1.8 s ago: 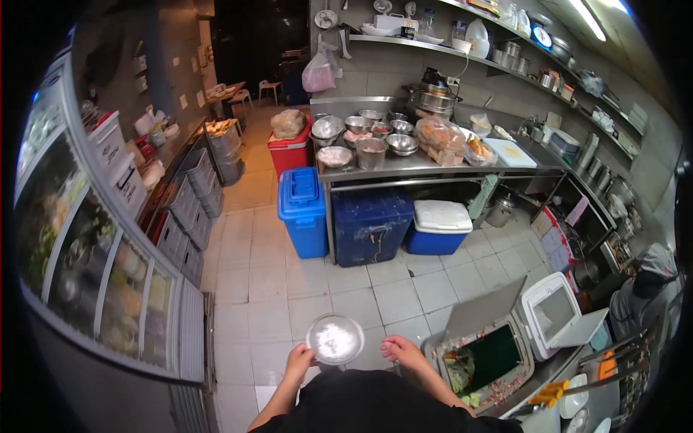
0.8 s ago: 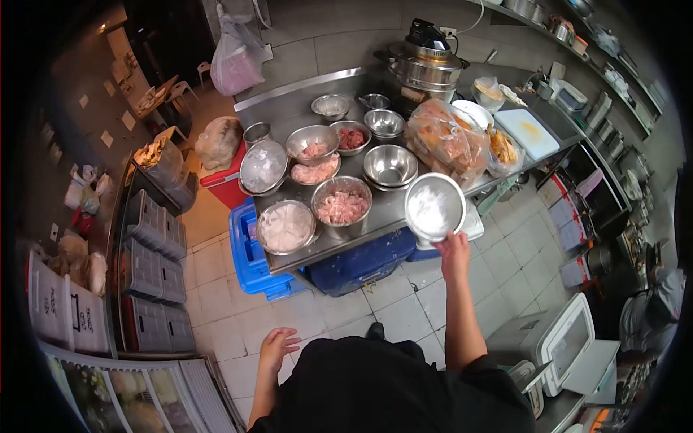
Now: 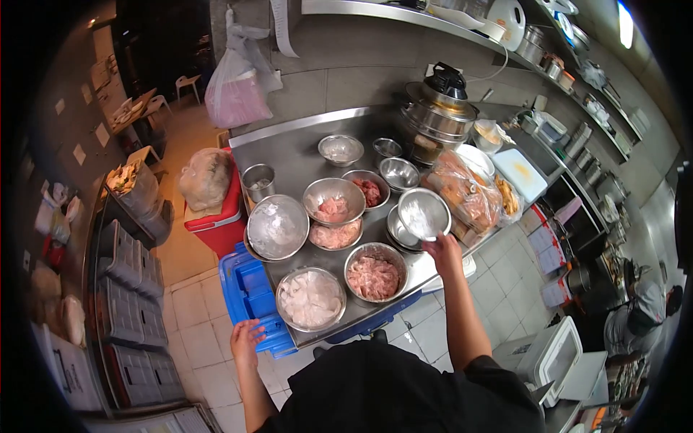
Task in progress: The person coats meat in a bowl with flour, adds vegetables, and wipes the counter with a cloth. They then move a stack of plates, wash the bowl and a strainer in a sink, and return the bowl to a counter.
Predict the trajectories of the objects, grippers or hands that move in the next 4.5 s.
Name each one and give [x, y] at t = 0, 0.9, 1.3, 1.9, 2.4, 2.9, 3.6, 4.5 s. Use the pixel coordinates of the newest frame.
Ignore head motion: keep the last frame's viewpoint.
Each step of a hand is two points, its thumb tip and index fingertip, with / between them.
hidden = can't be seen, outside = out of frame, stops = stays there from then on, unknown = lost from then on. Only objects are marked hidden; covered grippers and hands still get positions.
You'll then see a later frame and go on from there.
small steel bowl with white powder: [423, 214] [400, 172] stops
large flour-dusted steel bowl: [277, 226] [278, 229] [261, 225] [277, 288] [307, 295] stops
left hand: [245, 319]/[250, 320] [253, 224]/[246, 229] [229, 227]/[226, 233] [243, 287]/[237, 292] [265, 285]/[264, 293] [253, 320]/[260, 330] [288, 390]/[290, 393] [255, 346]/[260, 348]
right hand: [440, 231]/[438, 234] [465, 283]/[460, 284] [434, 360]/[432, 361] [423, 317]/[421, 319] [440, 307]/[438, 310] [388, 196]/[384, 196] [444, 234]/[438, 239] [352, 158]/[353, 149]

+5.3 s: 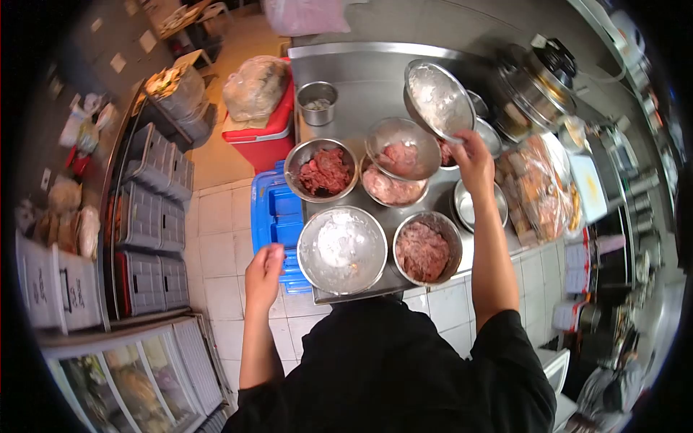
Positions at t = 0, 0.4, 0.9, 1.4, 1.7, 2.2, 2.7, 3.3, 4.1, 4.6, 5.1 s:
large flour-dusted steel bowl: [341, 250] [331, 243] [503, 313] [549, 301] [580, 275] [599, 246] [613, 227] [615, 196] [606, 162] [604, 152] [604, 151]
steel bowl with flour and meat residue: [439, 101] [486, 234] [538, 315] [542, 297] [573, 274] [590, 244] [606, 226] [612, 196] [601, 163] [598, 152] [598, 152]
left hand: [277, 249]/[279, 254] [293, 239]/[283, 252] [503, 310]/[492, 314] [551, 292]/[547, 295] [583, 262]/[581, 264] [602, 239]/[601, 242] [615, 223]/[615, 226] [618, 189]/[616, 192] [609, 163]/[609, 165] [606, 152]/[605, 154] [606, 152]/[605, 154]
right hand: [453, 143]/[456, 135] [493, 287]/[504, 276] [538, 358]/[548, 352] [568, 336]/[576, 328] [541, 353]/[541, 352] [544, 342]/[543, 342] [626, 254]/[623, 252] [625, 200]/[621, 197] [607, 136]/[605, 133] [606, 142]/[604, 143] [602, 147]/[601, 149]

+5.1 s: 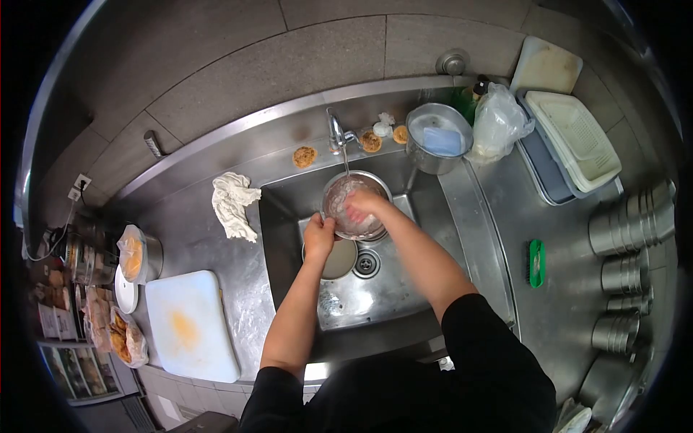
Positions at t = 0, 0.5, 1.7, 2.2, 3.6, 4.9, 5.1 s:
large flour-dusted steel bowl: [356, 206] [366, 207] [359, 221] [360, 217] [348, 216] [325, 214] [359, 221]
steel bowl with flour and meat residue: [356, 205] [366, 205] [363, 218] [366, 214] [382, 218] [367, 211] [364, 217]
blue sponge: [441, 141] [433, 135] [354, 213] [350, 208] [386, 201] [403, 216] [397, 222]
left hand: [332, 215]/[331, 222] [337, 215]/[337, 219] [340, 223]/[340, 228] [341, 222]/[339, 228] [325, 220]/[319, 225] [315, 209]/[309, 208] [335, 217]/[329, 223]
right hand: [343, 195]/[343, 202] [430, 135]/[430, 119] [359, 219]/[356, 205] [360, 212]/[358, 199] [383, 206]/[384, 199] [392, 217]/[397, 211] [387, 222]/[389, 217]

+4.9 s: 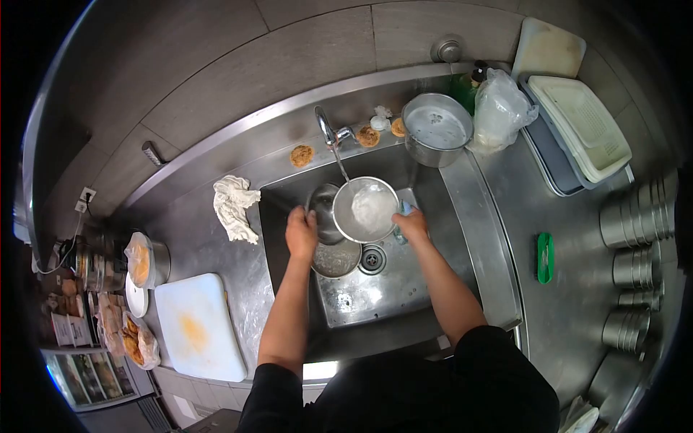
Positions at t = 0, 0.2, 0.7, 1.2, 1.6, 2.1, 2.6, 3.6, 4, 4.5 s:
large flour-dusted steel bowl: [323, 213] [359, 219] [369, 208] [360, 223] [361, 225] [370, 221] [357, 219] [365, 189] [355, 197] [355, 205]
steel bowl with flour and meat residue: [365, 209] [360, 216] [371, 206] [380, 212] stops
blue sponge: [405, 211] [399, 218] [352, 210] [362, 226] [355, 244] [355, 205] [349, 234] [434, 119] [432, 132] [432, 132]
left hand: [312, 209]/[306, 208] [334, 216]/[329, 222] [339, 211]/[335, 214] [334, 219]/[330, 222] [332, 220]/[328, 221] [344, 221]/[342, 223] [332, 216]/[327, 219] [351, 175]/[348, 165] [343, 180]/[340, 170] [328, 200]/[327, 202]
right hand: [393, 213]/[399, 207] [388, 219]/[390, 213] [356, 222]/[357, 203] [366, 225]/[362, 215] [362, 244]/[358, 234] [353, 203]/[364, 191] [355, 234]/[354, 225] [436, 126]/[439, 109] [362, 150]/[358, 138] [375, 181]/[380, 191]

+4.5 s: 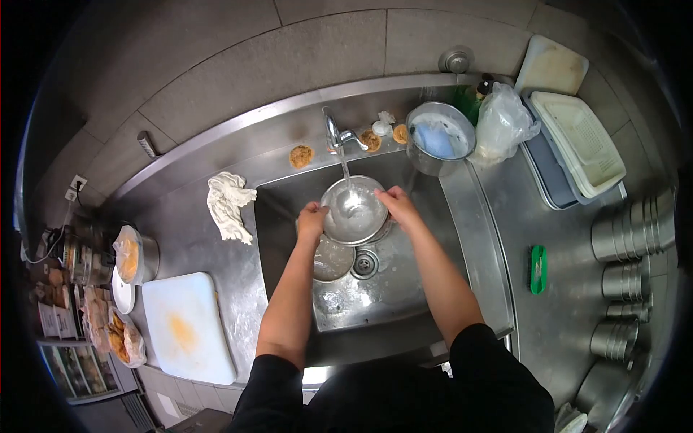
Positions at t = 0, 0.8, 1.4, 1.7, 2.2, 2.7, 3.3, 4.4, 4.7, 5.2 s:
large flour-dusted steel bowl: [354, 210] [366, 209] [367, 215] [355, 224] [314, 235] [312, 233] [337, 218] [335, 225] [337, 238] [328, 237]
steel bowl with flour and meat residue: [378, 226] hidden hidden [373, 211] [347, 215] [353, 230] [373, 213] [338, 224] [336, 242] [325, 242]
left hand: [326, 203]/[325, 205] [343, 179]/[339, 177] [358, 190]/[369, 179] [341, 201]/[350, 190] [294, 230]/[295, 221] [290, 232]/[290, 222] [305, 204]/[299, 206] [315, 200]/[324, 183] [321, 213]/[324, 207] [308, 239]/[308, 234]
right hand: [377, 187]/[380, 197] [399, 202]/[400, 215] [384, 222]/[388, 221] [377, 220]/[380, 219] [352, 187]/[350, 180] [349, 199]/[351, 191] [381, 199]/[388, 204] [342, 191]/[352, 186] [330, 181]/[343, 187] [348, 168]/[350, 163]

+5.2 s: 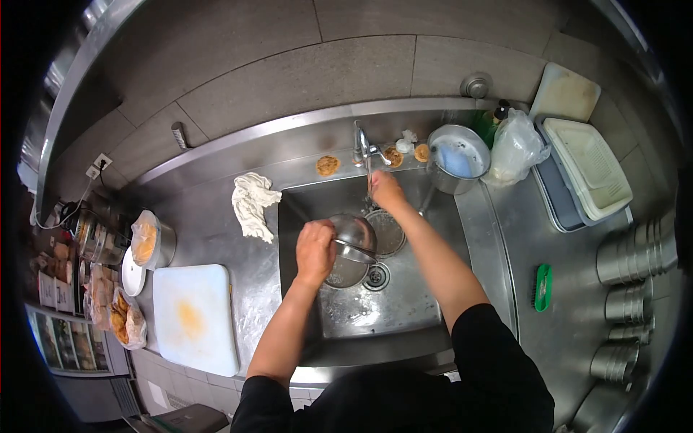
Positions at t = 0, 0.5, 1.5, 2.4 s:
large flour-dusted steel bowl: [351, 238] [334, 279] [226, 376] [140, 347]
steel bowl with flour and meat residue: [351, 238] [334, 279] [226, 376] [140, 347]
left hand: [331, 239]/[332, 233] [303, 284]/[301, 279] [220, 388]/[221, 393] [177, 413]/[180, 410]
right hand: [371, 180]/[374, 175] [372, 165]/[373, 156] [300, 332]/[299, 320] [143, 347]/[140, 335]

